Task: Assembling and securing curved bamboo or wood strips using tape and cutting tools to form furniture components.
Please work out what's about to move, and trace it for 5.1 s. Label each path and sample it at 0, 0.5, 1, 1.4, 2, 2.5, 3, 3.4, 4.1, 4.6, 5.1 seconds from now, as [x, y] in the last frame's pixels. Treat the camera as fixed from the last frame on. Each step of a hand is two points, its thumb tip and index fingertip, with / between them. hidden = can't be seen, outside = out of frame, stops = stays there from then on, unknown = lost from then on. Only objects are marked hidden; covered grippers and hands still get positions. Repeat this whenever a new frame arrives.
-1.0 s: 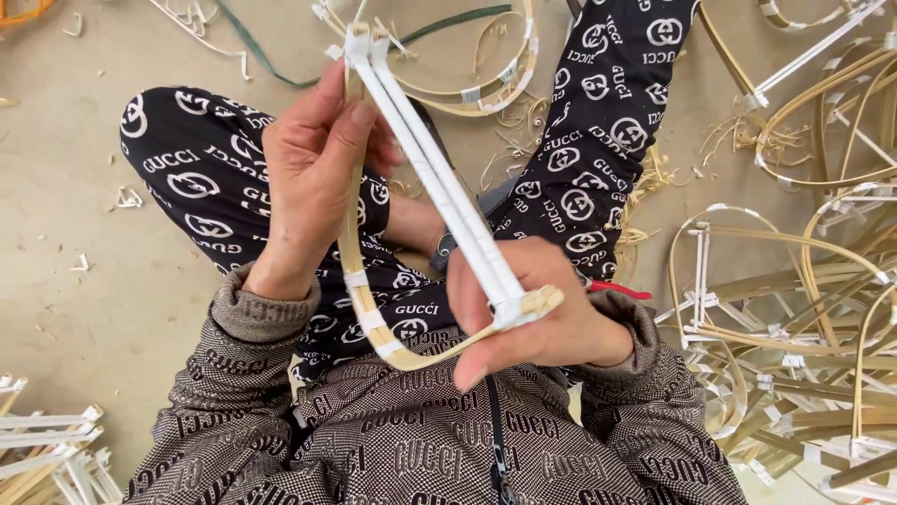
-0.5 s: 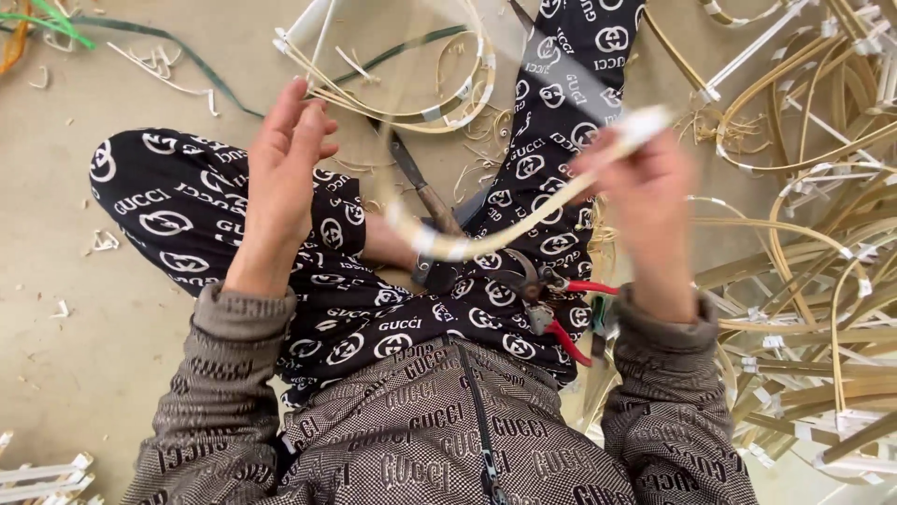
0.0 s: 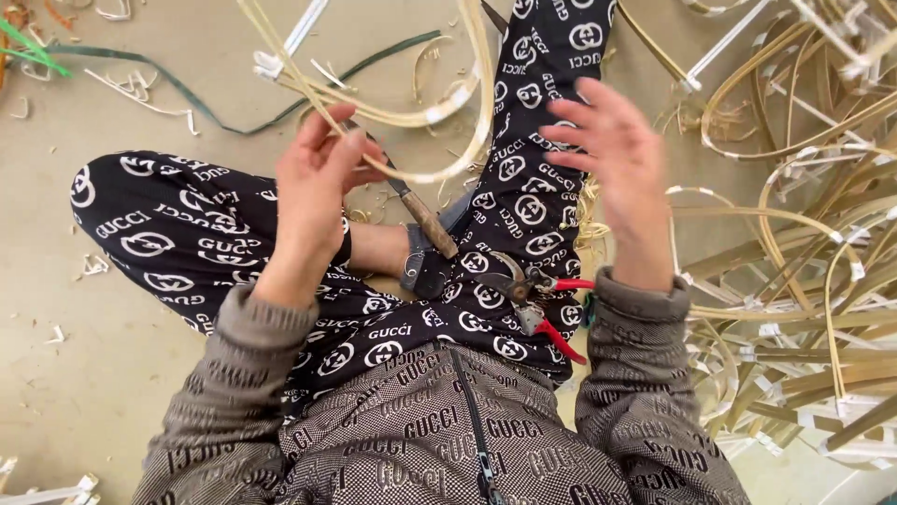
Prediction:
double U-shaped bamboo frame with white crossbars: [385, 77] [362, 131] [390, 153] [315, 152] [396, 207] [366, 196] [266, 272] [361, 338] [405, 374] [389, 378] [390, 383]
red-handled pruning shears: [530, 297] [530, 297] [530, 297] [530, 297] [530, 297] [530, 297] [530, 297] [645, 263] [579, 257] [564, 275] [529, 275]
single U-shaped bamboo frame with white crossbar: [371, 59] [308, 89] [317, 127] stops
left hand: [357, 138]/[355, 115] [368, 270]/[352, 203] [408, 324]/[395, 251] [335, 331]/[326, 256] [332, 265]/[374, 251] [274, 172]/[254, 131] [355, 188]/[368, 181] [425, 244]/[444, 226] [448, 254]/[468, 241] [447, 263]/[469, 242] [443, 269]/[465, 256]
right hand: [617, 110]/[601, 82] [496, 129]/[487, 103] [475, 135]/[473, 119] [551, 84]/[576, 44] [444, 150]/[440, 144] [478, 176]/[480, 160] [537, 356]/[568, 277] [556, 324]/[571, 271] [532, 276]/[548, 223] [511, 316]/[518, 239] [499, 293]/[504, 242]

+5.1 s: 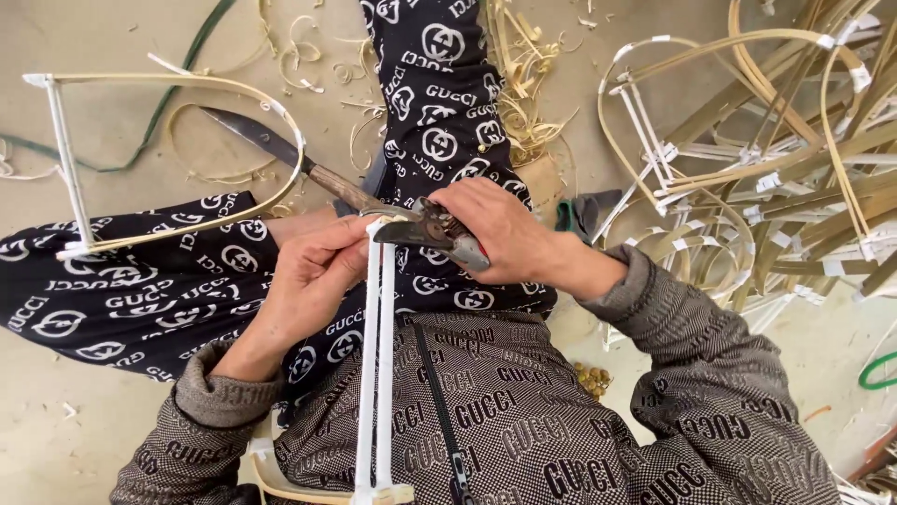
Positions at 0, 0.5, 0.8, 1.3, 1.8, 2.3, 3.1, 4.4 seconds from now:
double U-shaped bamboo frame with white crossbars: [357, 386] [217, 250] [287, 162] [325, 201] [146, 214] [31, 252] [314, 222] [382, 347]
red-handled pruning shears: [442, 231] [488, 215] [473, 228] [505, 214] stops
wooden-handled knife: [301, 164] [301, 164] [301, 164] [301, 164] [301, 164] [300, 149] [432, 277] [446, 267]
left hand: [372, 247]/[392, 222] [192, 161]/[206, 142] [98, 184]/[64, 125] [273, 289]/[249, 190] [242, 234]/[253, 214] [168, 293]/[179, 260] [303, 299]/[323, 277] [330, 353]/[353, 343]
right hand: [449, 245]/[428, 190] [467, 256]/[481, 170] [454, 264]/[436, 181] [393, 181]/[373, 157] [413, 103]/[401, 55] [333, 171]/[320, 131] [425, 284]/[399, 287] [411, 280]/[396, 255]

